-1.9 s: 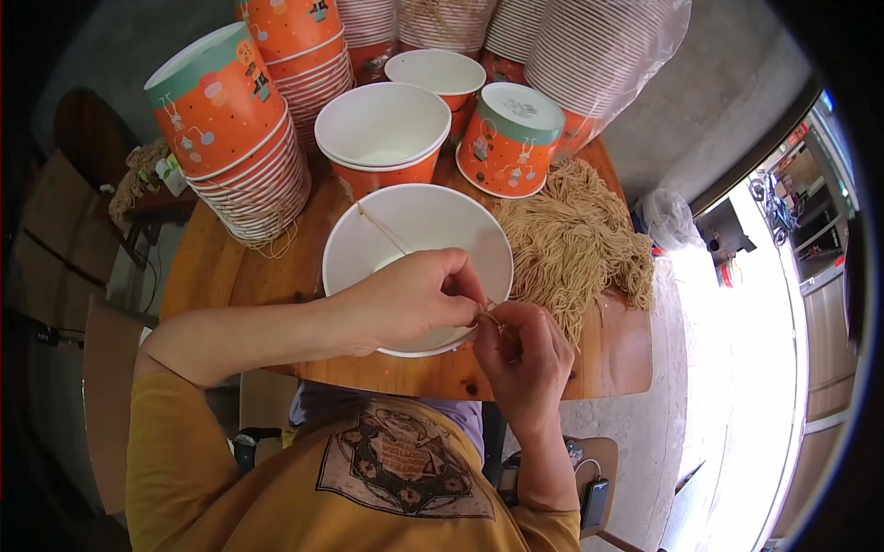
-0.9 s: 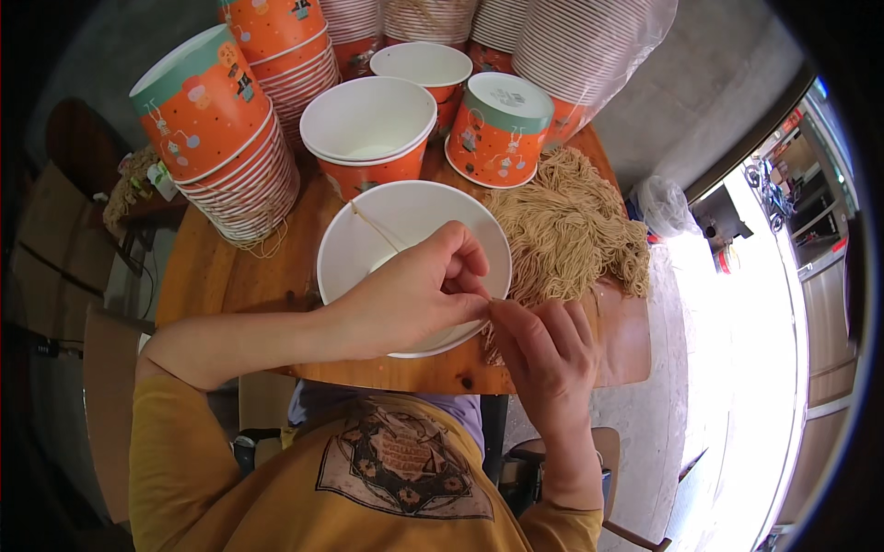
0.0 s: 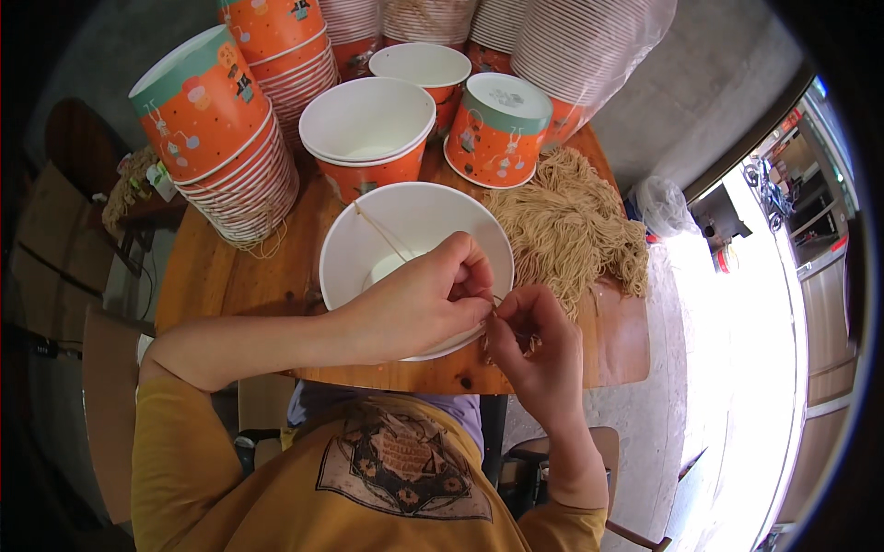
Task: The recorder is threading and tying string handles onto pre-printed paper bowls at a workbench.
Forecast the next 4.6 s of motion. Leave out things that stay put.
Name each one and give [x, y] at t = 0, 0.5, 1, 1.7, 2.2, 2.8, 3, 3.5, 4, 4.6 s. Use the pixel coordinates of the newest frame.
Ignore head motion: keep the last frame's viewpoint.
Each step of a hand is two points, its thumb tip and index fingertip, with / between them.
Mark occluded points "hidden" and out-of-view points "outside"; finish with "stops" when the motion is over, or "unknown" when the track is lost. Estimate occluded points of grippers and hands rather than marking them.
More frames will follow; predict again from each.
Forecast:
orange printed paper bowl: [416, 269] [415, 270] [414, 268] [408, 271] [401, 255] [427, 274] [415, 268] [416, 260] [406, 264] [146, 227]
tan string: [401, 251] [401, 249] [398, 247] [399, 248] [404, 237] [452, 233] [444, 229] [415, 271] [408, 268] [342, 202]
left hand: [484, 310]/[478, 283] [467, 319]/[471, 295] [463, 315]/[469, 310] [467, 328]/[471, 324] [461, 318]/[454, 290] [380, 339]/[393, 330] [396, 303]/[386, 290] [384, 310]/[374, 305] [367, 351]/[362, 334] unknown
right hand: [492, 322]/[500, 318] [499, 320]/[503, 313] [500, 327]/[502, 320] [486, 343]/[500, 330] [494, 348]/[507, 329] [429, 291]/[437, 284] [416, 279]/[424, 278] [427, 254]/[438, 256] [413, 260]/[427, 261] [238, 163]/[262, 174]

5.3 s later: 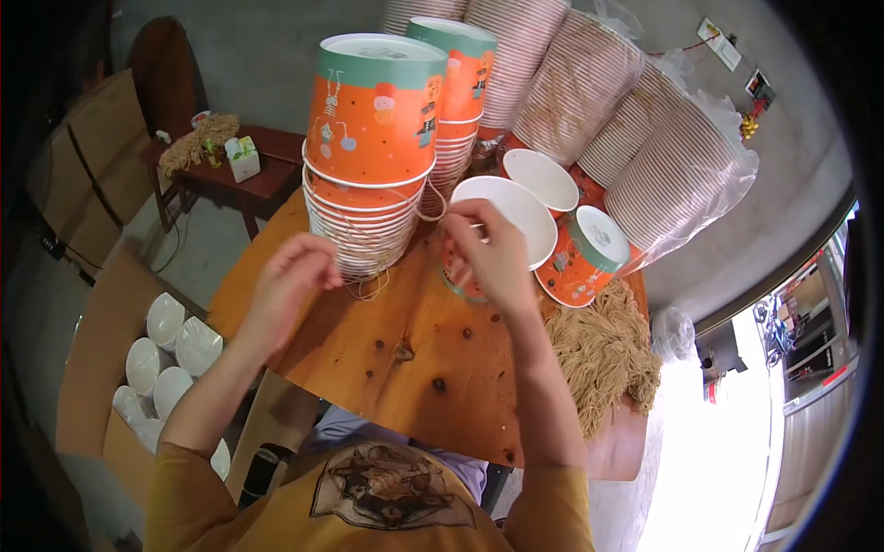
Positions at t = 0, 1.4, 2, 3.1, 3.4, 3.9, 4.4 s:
orange printed paper bowl: [507, 224] [557, 215] [542, 338] [511, 318] [512, 315] [514, 318] [506, 315]
tan string: hidden hidden hidden [562, 408] [523, 410] [539, 372] [537, 370]
left hand: [321, 256]/[333, 252] [516, 295]/[467, 220] [446, 250]/[436, 203] [441, 334]/[476, 324] [507, 414]/[530, 397] [526, 368]/[542, 350] [523, 367]/[534, 351]
right hand: [449, 220]/[449, 217] [536, 239]/[555, 237] [500, 378]/[508, 370] [552, 403]/[557, 398] [522, 416]/[530, 408] [538, 385]/[546, 380] [533, 375]/[543, 372]

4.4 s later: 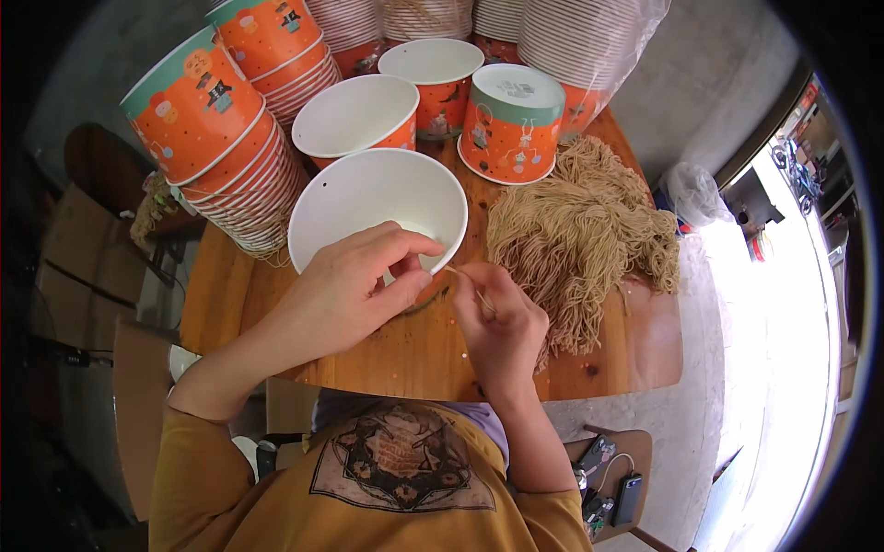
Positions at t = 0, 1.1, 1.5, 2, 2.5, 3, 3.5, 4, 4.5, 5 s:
orange printed paper bowl: [377, 224] [377, 227] [373, 229] [372, 228] [372, 231] [380, 245] [384, 241] stops
tan string: [463, 276] [463, 282] [447, 262] [441, 224] [458, 243] [476, 260] [466, 251] [462, 259] [468, 262] [478, 266]
left hand: [417, 279]/[431, 254] [425, 261]/[433, 253] [410, 240]/[405, 236] [433, 250]/[449, 222] [453, 254]/[455, 254] [469, 279]/[475, 293] [464, 261]/[475, 270] [458, 264]/[466, 256] [464, 269]/[469, 261] [467, 265]/[472, 265]
right hand: [461, 283]/[470, 277] [451, 278]/[460, 274] [476, 273]/[483, 265] [443, 240]/[445, 249] [475, 238]/[469, 226] [519, 195]/[506, 188] [464, 290]/[473, 286] [488, 283]/[487, 274] [488, 280]/[494, 271] [487, 278]/[496, 282]

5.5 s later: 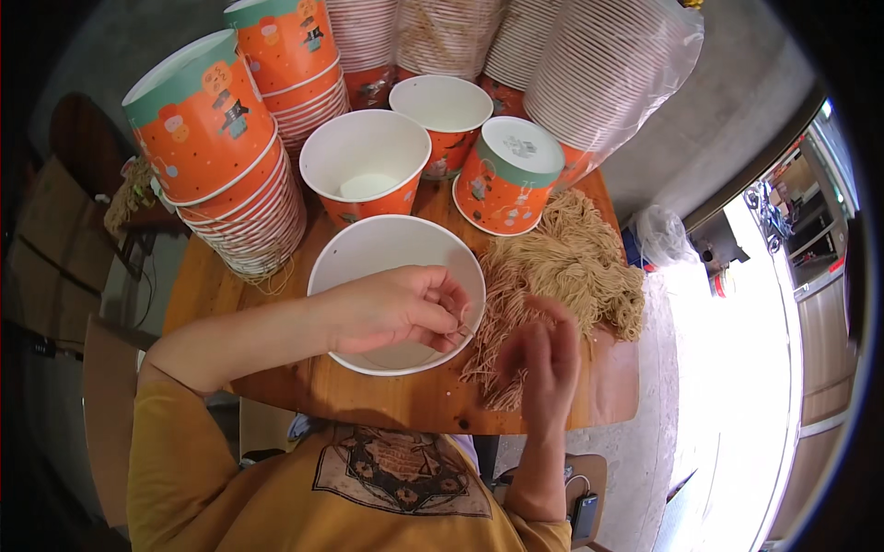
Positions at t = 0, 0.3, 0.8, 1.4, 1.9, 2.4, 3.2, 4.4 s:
left hand: [458, 324]/[465, 311] [462, 332]/[470, 305] [457, 326]/[476, 292] [453, 330]/[445, 316] [461, 323]/[461, 305] [472, 323]/[476, 287] [469, 324]/[469, 289] [468, 326]/[470, 296]
right hand: [530, 324]/[529, 297] [491, 322]/[498, 299] [469, 329]/[480, 328] [471, 331]/[483, 329] [477, 330]/[486, 326] [495, 327]/[501, 318] [496, 324]/[486, 326] [493, 325]/[485, 328]

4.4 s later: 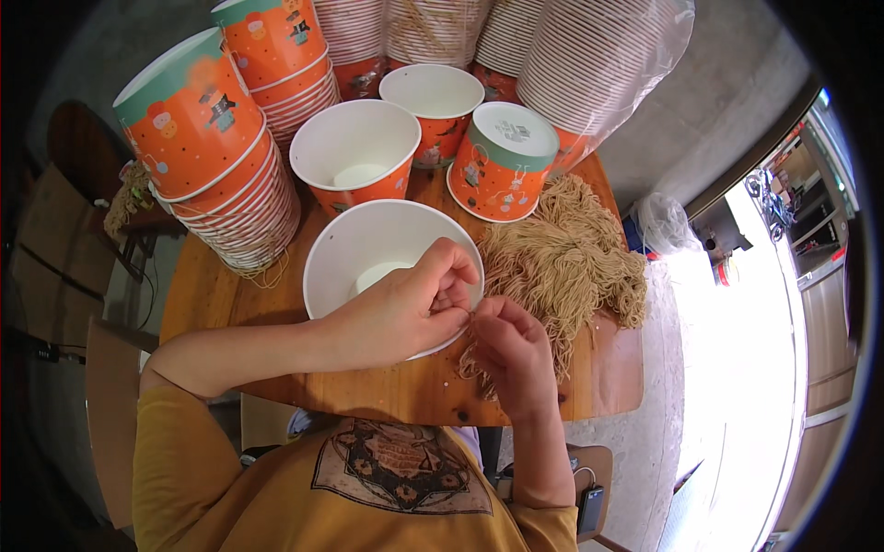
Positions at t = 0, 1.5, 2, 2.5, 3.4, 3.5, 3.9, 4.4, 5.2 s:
orange printed paper bowl: [392, 279] [391, 281] [398, 287] [390, 286] [408, 283] [407, 280] [404, 279] [400, 281] [438, 268]
tan string: [471, 315] [464, 331] [463, 346] [474, 352] [398, 293] [400, 290] [391, 293] [392, 291] [487, 265]
left hand: [462, 314]/[463, 282] [441, 320]/[439, 317] [448, 329]/[447, 327] [422, 375]/[422, 346] [370, 328]/[363, 321] [361, 332]/[353, 327] [359, 355]/[359, 342] [353, 358]/[354, 344] [354, 264]/[358, 264]
right hand: [488, 313]/[480, 316] [484, 331]/[488, 334] [469, 344]/[480, 335] [507, 373]/[514, 362] [414, 278]/[430, 282] [420, 270]/[436, 275] [414, 271]/[429, 276] [413, 272]/[425, 276] [578, 246]/[558, 246]

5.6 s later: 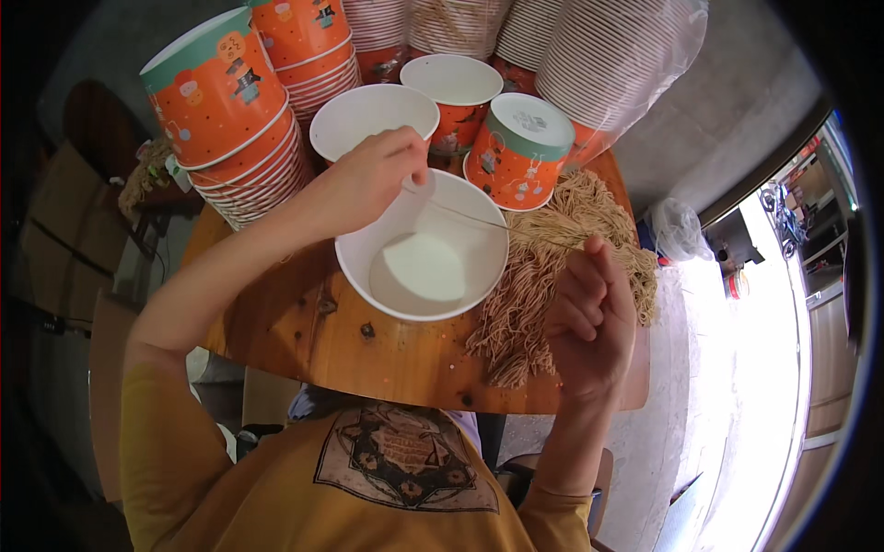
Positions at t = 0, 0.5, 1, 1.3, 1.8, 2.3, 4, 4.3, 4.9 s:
orange printed paper bowl: [423, 246] [439, 225] [439, 225] [439, 225] [438, 226] [436, 228] [420, 236] [426, 247] [433, 249]
tan string: [508, 229] [505, 228] [511, 249] [509, 248] [511, 248] [511, 240] [492, 231] [494, 244] [498, 267]
left hand: [400, 180]/[415, 179] [475, 320]/[477, 303] [425, 337]/[428, 319] [413, 338]/[418, 312] [399, 301]/[411, 280] [418, 298]/[439, 283] [451, 270]/[443, 272] [467, 295]/[468, 293] [470, 302]/[487, 300]
right hand: [608, 249]/[595, 241] [571, 227]/[549, 207] [496, 331]/[504, 304] [431, 346]/[438, 326] [453, 327]/[459, 319] [449, 325]/[459, 329] [470, 312]/[479, 306] [478, 322]/[477, 321] [495, 326]/[491, 325]

